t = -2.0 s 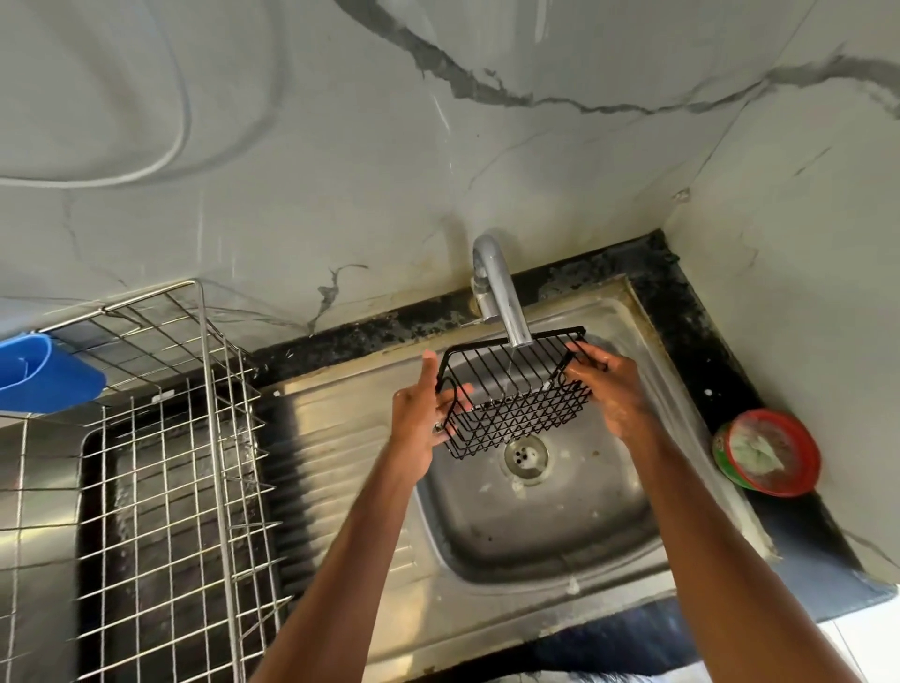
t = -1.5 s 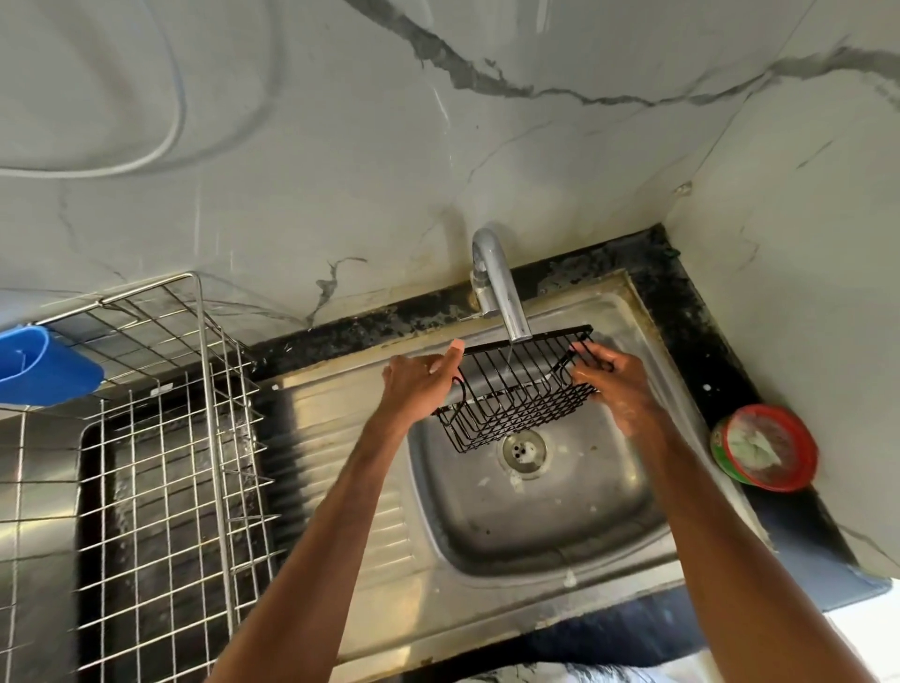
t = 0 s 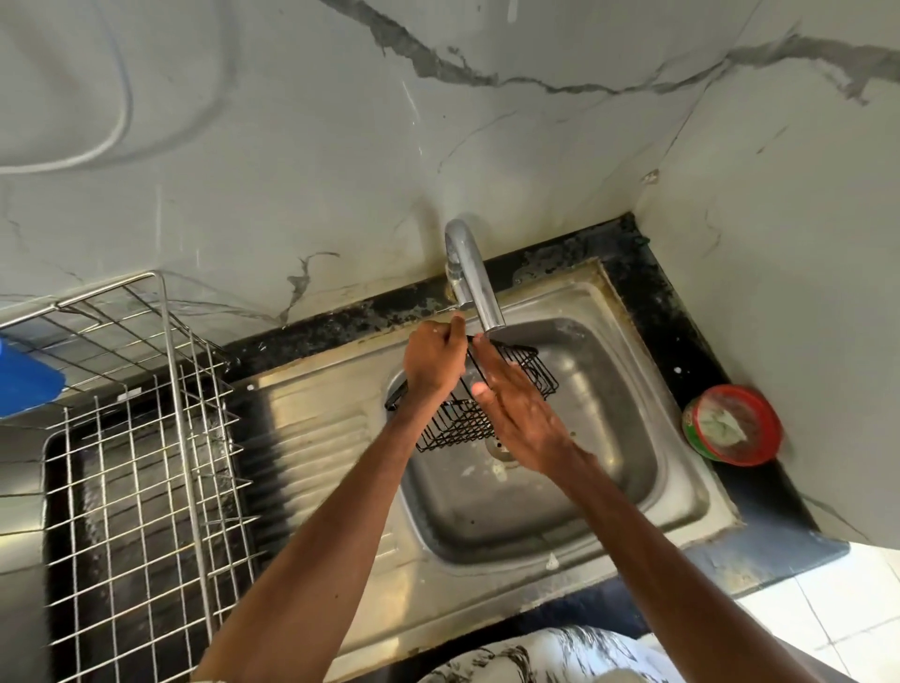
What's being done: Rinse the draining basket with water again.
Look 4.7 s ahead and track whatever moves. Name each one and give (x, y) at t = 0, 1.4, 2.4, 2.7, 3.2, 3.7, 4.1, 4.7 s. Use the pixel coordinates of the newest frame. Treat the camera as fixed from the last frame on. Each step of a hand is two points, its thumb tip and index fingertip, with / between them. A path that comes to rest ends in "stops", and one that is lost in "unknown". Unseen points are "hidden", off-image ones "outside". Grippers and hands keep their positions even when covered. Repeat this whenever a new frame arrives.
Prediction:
black wire draining basket: (471, 397) (431, 393) (479, 404) (482, 416) (456, 416) (469, 436) (465, 439) (474, 407)
left hand: (455, 317)/(462, 354) (385, 344)/(387, 374) (451, 380)/(449, 412) (479, 354)/(489, 377) (438, 344)/(458, 373) (462, 374)/(474, 410) (444, 375)/(458, 416) (435, 335)/(458, 357)
right hand: (477, 381)/(481, 337) (484, 353)/(482, 328) (497, 367)/(526, 344) (484, 377)/(514, 348) (441, 434)/(452, 373) (482, 354)/(483, 351) (465, 338)/(473, 337) (516, 318)/(510, 349)

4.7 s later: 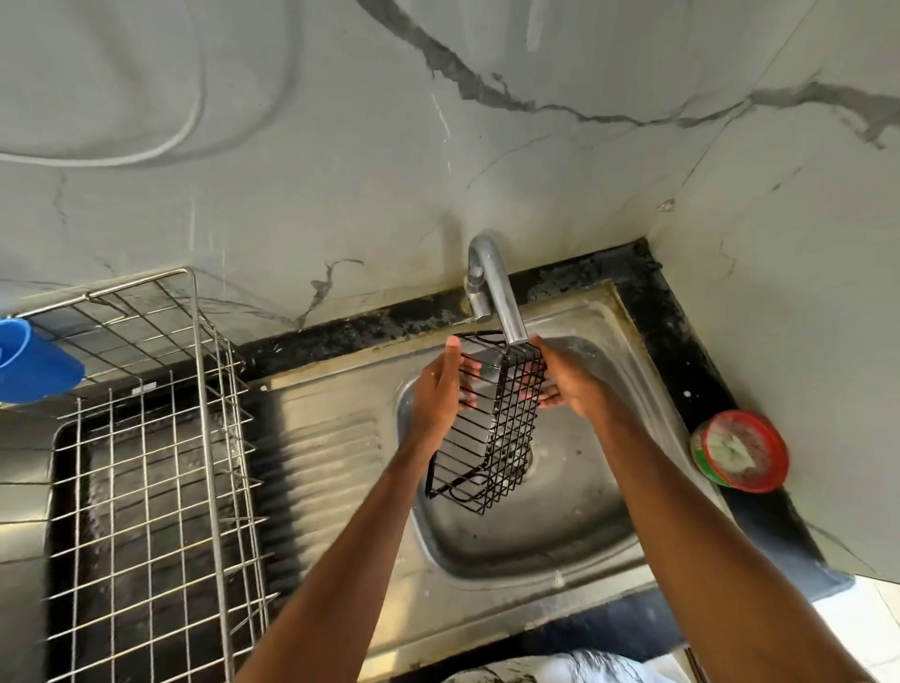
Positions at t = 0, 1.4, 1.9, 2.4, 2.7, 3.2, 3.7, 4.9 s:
black wire draining basket: (488, 420) (475, 436) (467, 429) (479, 413) (500, 406) (502, 398) (479, 405) (462, 420)
left hand: (455, 346)/(474, 369) (464, 373)/(476, 403) (454, 381)/(469, 409) (448, 388)/(461, 421) (491, 354)/(500, 381) (475, 339)/(488, 378) (447, 341)/(453, 382) (411, 356)/(429, 393)
right hand: (533, 334)/(524, 364) (465, 364)/(491, 336) (467, 358)/(479, 348) (480, 389)/(497, 374) (463, 404)/(505, 364) (462, 402)/(490, 351) (465, 382)/(476, 347) (473, 386)/(471, 345)

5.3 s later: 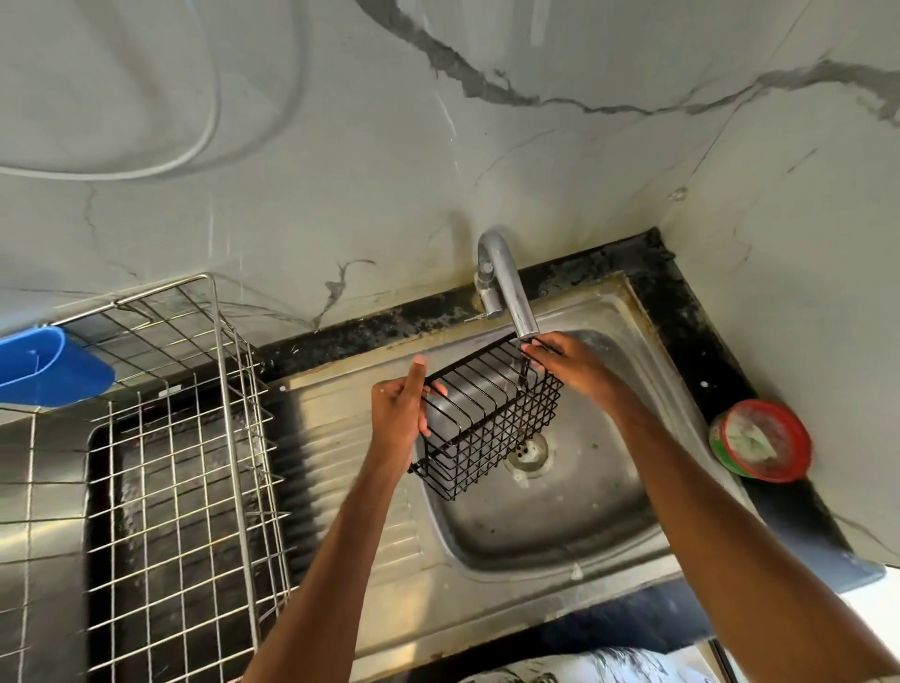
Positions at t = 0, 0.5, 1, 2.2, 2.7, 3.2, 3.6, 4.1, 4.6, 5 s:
black wire draining basket: (487, 414) (515, 423) (489, 429) (504, 435) (531, 421) (555, 405) (553, 401) (556, 402) (546, 401) (571, 430)
left hand: (421, 365)/(440, 398) (493, 384)/(501, 402) (482, 373)/(496, 399) (499, 388)/(504, 421) (569, 407)/(562, 419) (497, 381)/(517, 396) (501, 414)/(518, 389) (499, 402)/(508, 386) (502, 425)/(515, 419) (522, 455)/(523, 428)
right hand: (518, 349)/(533, 353) (537, 357)/(532, 347) (481, 397)/(503, 353) (514, 363)/(531, 353) (573, 384)/(594, 379) (610, 346)/(619, 358) (604, 321)/(622, 350) (500, 320)/(513, 342) (478, 329)/(487, 359) (470, 372)/(536, 356)

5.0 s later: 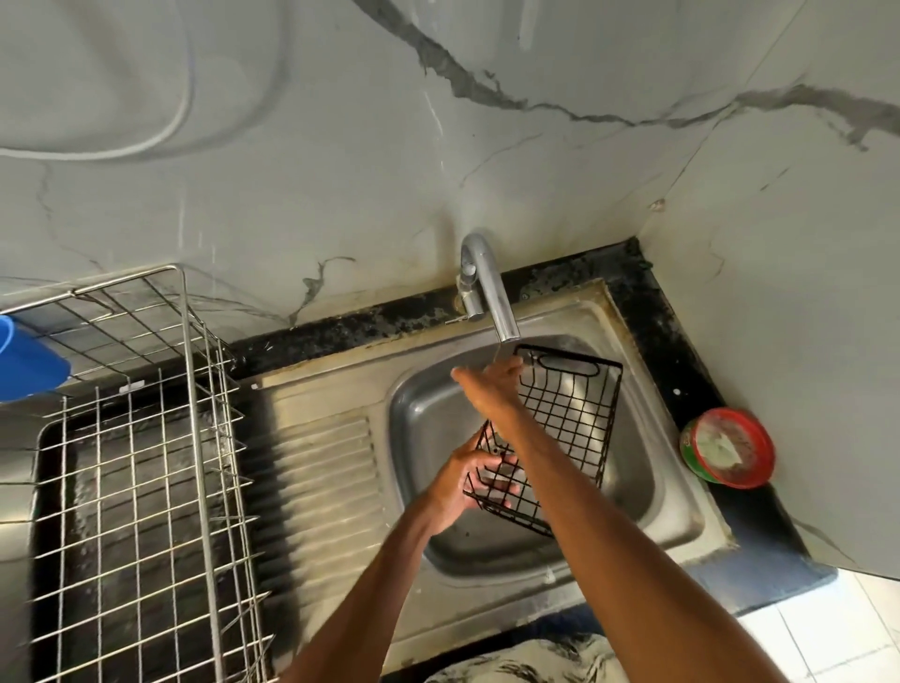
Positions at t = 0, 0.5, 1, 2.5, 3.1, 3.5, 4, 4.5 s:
black wire draining basket: (548, 434) (543, 414) (529, 407) (475, 398) (526, 407) (521, 429) (522, 430) (516, 421)
left hand: (499, 459)/(501, 431) (480, 458)/(502, 439) (462, 411)/(471, 424) (390, 371)/(415, 383) (479, 379)/(467, 400) (468, 398)/(470, 414) (485, 379)/(480, 396) (483, 368)/(481, 385)
right hand: (450, 374)/(516, 360) (455, 376)/(519, 350) (434, 399)/(460, 420) (541, 357)/(525, 369) (576, 393)/(581, 396) (592, 371)/(610, 391) (519, 384)/(518, 392) (510, 374)/(509, 382)

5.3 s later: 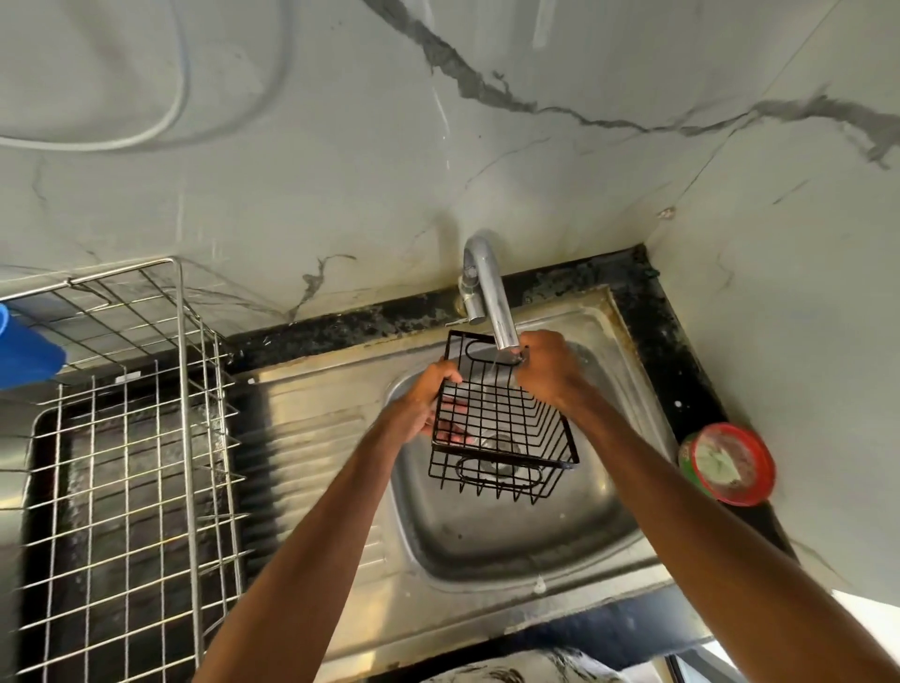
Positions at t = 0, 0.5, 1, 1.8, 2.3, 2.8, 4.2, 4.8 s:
black wire draining basket: (501, 420) (489, 427) (507, 411) (494, 407) (516, 406) (512, 395) (513, 402) (523, 401)
left hand: (461, 378)/(459, 382) (471, 384)/(473, 388) (466, 383)/(480, 397) (461, 409)/(467, 406) (482, 395)/(475, 393) (473, 395)/(461, 372) (470, 397)/(488, 409) (472, 406)/(484, 406)
right hand: (520, 372)/(510, 358) (534, 373)/(542, 372) (556, 372)/(560, 364) (471, 409)/(489, 369) (478, 397)/(486, 356) (525, 336)/(495, 339) (481, 409)/(492, 364) (485, 442)/(502, 404)

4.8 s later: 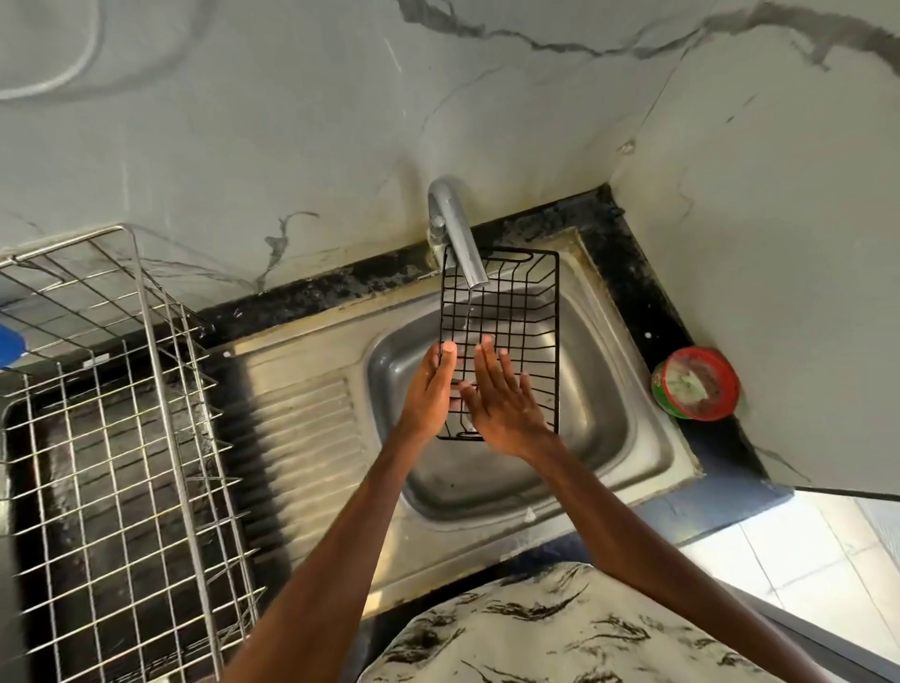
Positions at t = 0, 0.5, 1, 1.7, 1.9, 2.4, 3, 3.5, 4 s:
black wire draining basket: (499, 344) (508, 338) (493, 314) (480, 306) (484, 308) (483, 311) (506, 349) (489, 391) (444, 370)
left hand: (450, 352)/(462, 353) (458, 325)/(468, 345) (447, 294)/(462, 309) (436, 296)/(452, 305) (436, 298)/(454, 303) (433, 298)/(447, 301) (455, 331)/(472, 340) (437, 320)/(450, 363) (426, 358)/(391, 383)
right hand: (466, 386)/(479, 349) (442, 420)/(446, 433) (477, 275)/(468, 278) (459, 338)/(459, 346) (469, 298)/(451, 310) (472, 292)/(452, 301) (518, 311)/(507, 287) (523, 324)/(523, 330) (519, 362)/(520, 366)

